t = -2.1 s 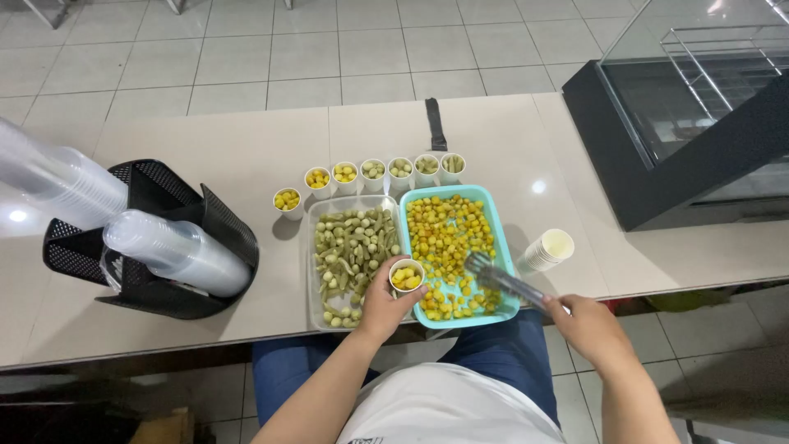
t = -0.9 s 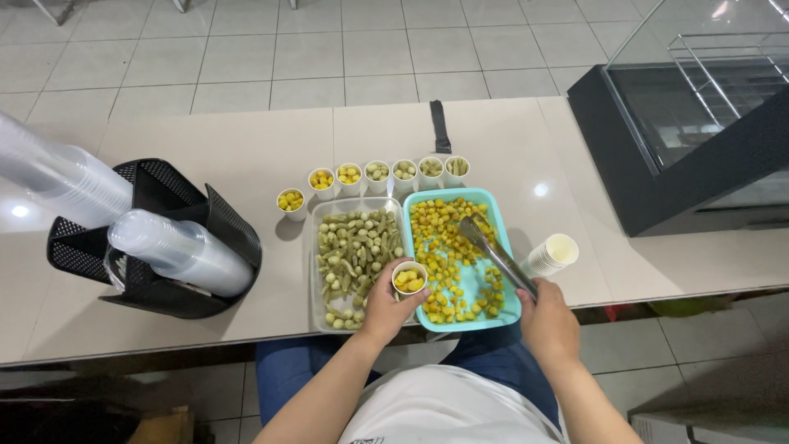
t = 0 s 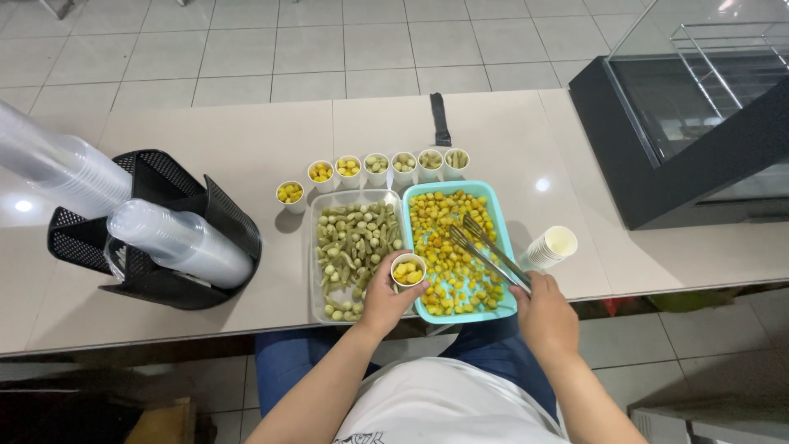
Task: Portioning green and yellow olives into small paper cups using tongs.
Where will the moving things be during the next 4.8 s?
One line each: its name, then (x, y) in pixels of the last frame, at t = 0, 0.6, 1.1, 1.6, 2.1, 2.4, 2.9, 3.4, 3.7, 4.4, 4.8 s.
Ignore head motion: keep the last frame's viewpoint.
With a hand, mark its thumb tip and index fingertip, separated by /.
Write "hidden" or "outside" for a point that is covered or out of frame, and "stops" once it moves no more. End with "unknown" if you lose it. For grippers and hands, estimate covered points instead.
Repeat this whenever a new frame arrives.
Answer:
metal tongs: (493, 258) (486, 265) (467, 262) (477, 252) (471, 268) (486, 256) (469, 266) (497, 253) (511, 286) (460, 245) (467, 259)
left hand: (427, 284)/(412, 254) (426, 286)/(413, 256) (426, 287)/(413, 255) (428, 287)/(415, 256) (433, 268)/(415, 236) (429, 269)/(411, 239) (431, 277)/(415, 246) (427, 282)/(410, 253) stops
right hand: (514, 288)/(528, 276) (507, 291)/(519, 278) (487, 291)/(493, 272) (508, 285)/(512, 267) (514, 297)/(511, 274) (523, 289)/(523, 269) (511, 294)/(506, 278) (535, 284)/(534, 271) (545, 301)/(547, 306) (474, 270)/(469, 285) (485, 284)/(498, 272)

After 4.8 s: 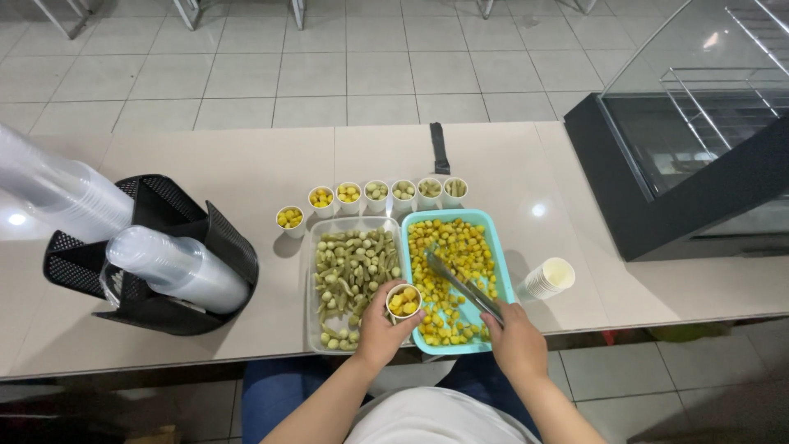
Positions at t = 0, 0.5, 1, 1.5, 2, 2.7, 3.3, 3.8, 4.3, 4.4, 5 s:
metal tongs: (467, 289) (510, 316) (452, 292) (495, 273) (514, 310) (478, 284) (490, 286) (493, 288) (510, 287) (501, 290) (500, 295)
paper cup full of yellow olives: (403, 302) (403, 303) (405, 303) (404, 303) (402, 301) (404, 302) (405, 303) (405, 303) (429, 276) (432, 274) (437, 277)
left hand: (422, 315)/(406, 285) (422, 313)/(405, 284) (423, 314)/(407, 284) (423, 314)/(406, 285) (422, 312)/(407, 284) (422, 314)/(406, 285) (424, 316)/(408, 286) (424, 316)/(408, 285) (448, 290)/(431, 259) (452, 287)/(434, 254) (456, 289)/(437, 256)
right hand: (485, 315)/(497, 302) (541, 331)/(557, 337) (477, 316)/(472, 332) (512, 309)/(528, 297) (540, 327)/(551, 341) (497, 306)/(512, 296) (509, 313)/(523, 301) (514, 314)/(524, 305) (538, 318)/(550, 306) (532, 323)/(543, 309) (532, 327)/(539, 314)

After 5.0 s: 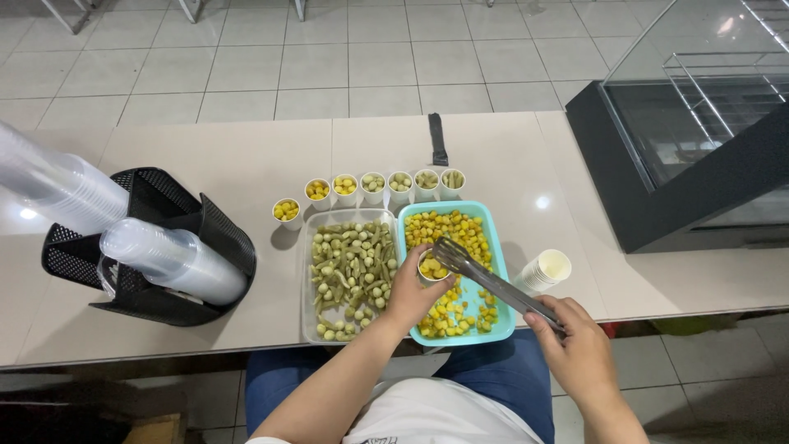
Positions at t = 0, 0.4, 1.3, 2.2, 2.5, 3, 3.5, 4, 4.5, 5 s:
metal tongs: (497, 285) (508, 273) (471, 302) (490, 276) stops
paper cup full of yellow olives: (434, 268) (427, 272) (404, 294) (406, 309) (414, 296) (326, 258) (248, 215) (232, 193) (230, 196) (238, 197)
left hand: (453, 280)/(434, 246) (446, 286)/(431, 255) (426, 308)/(414, 274) (429, 322)/(418, 271) (404, 315)/(390, 265) (340, 299)/(318, 259) (299, 280)/(273, 248) (295, 273)/(272, 249) (296, 265)/(274, 246) (301, 267)/(281, 248)
right hand: (527, 317)/(536, 304) (531, 308)/(545, 298) (479, 338)/(507, 320) (409, 318)/(422, 271) (422, 306)/(436, 262) (368, 273)/(380, 232) (301, 237)/(315, 207) (276, 220)/(286, 188) (276, 229)/(285, 198) (282, 233)/(290, 201)

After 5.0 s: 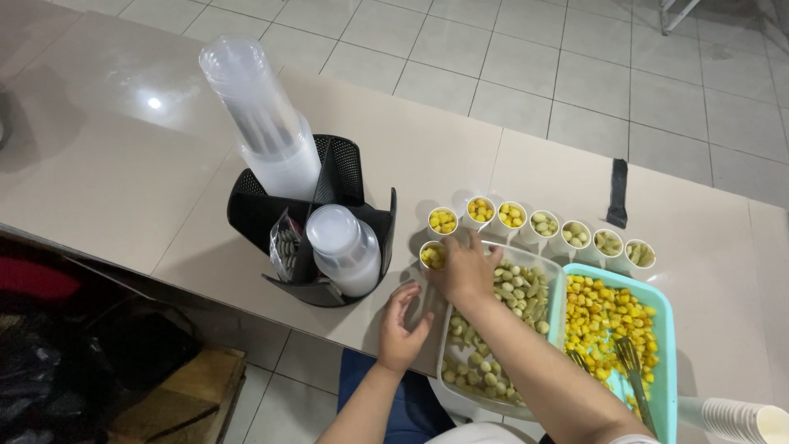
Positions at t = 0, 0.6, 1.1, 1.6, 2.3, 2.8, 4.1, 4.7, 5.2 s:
paper cup full of yellow olives: (434, 257) (497, 314) stops
stack of white paper cups: (742, 423) (742, 423) (742, 423) (742, 423) outside outside outside outside outside
single white paper cup: hidden hidden hidden (718, 397) (766, 437) outside outside outside outside
left hand: (430, 316)/(417, 289) (429, 322)/(420, 300) (535, 406)/(521, 362) outside/(572, 422) outside/(598, 436) outside outside outside outside
right hand: (426, 275)/(443, 243) (481, 305)/(497, 276) (616, 421)/(644, 383) (685, 419)/(755, 427) (723, 430)/(786, 426) outside outside outside outside

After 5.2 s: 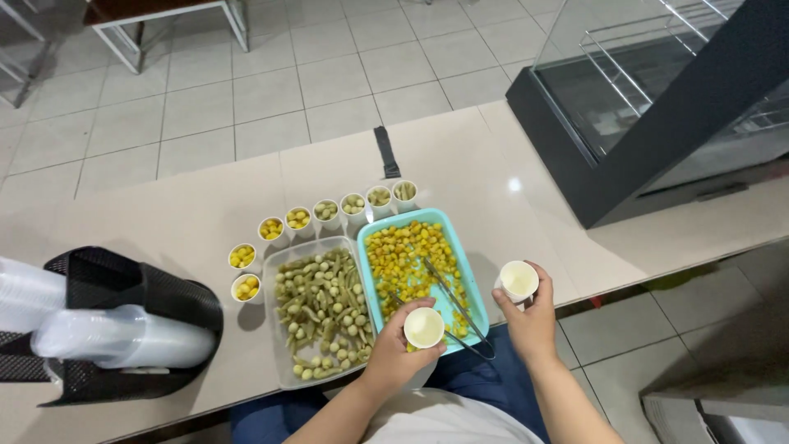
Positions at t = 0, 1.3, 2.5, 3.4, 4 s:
metal tongs: (451, 312) (444, 312) (418, 280) (464, 293) (447, 266)
single white paper cup: (423, 329) (365, 318) (354, 327) (347, 315) (347, 318)
left hand: (442, 348)/(432, 304) (387, 329)/(369, 295) (377, 339)/(359, 310) (370, 322)/(351, 298) (371, 325)/(354, 301)
right hand: (494, 292)/(523, 265) (456, 349)/(476, 307) (431, 287)/(428, 302) (488, 314)/(498, 308) (460, 283)/(454, 302)

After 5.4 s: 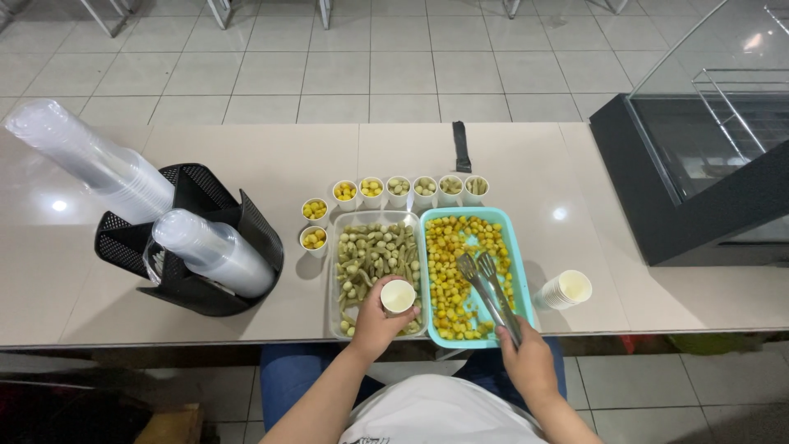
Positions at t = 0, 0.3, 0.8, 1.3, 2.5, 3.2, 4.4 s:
single white paper cup: (397, 297) (397, 298) (397, 298) (421, 282) (431, 295) (427, 293) (423, 293)
left hand: (418, 311)/(406, 284) (418, 312)/(406, 285) (418, 312)/(405, 284) (439, 297)/(424, 266) (452, 308)/(435, 281) (445, 305)/(430, 277) (441, 302)/(423, 274)
right hand: (500, 328)/(517, 316) (497, 314)/(511, 298) (505, 319)/(513, 303) (514, 319)/(524, 301) (521, 328)/(527, 324) (526, 323)/(522, 313) (511, 321)/(503, 329)

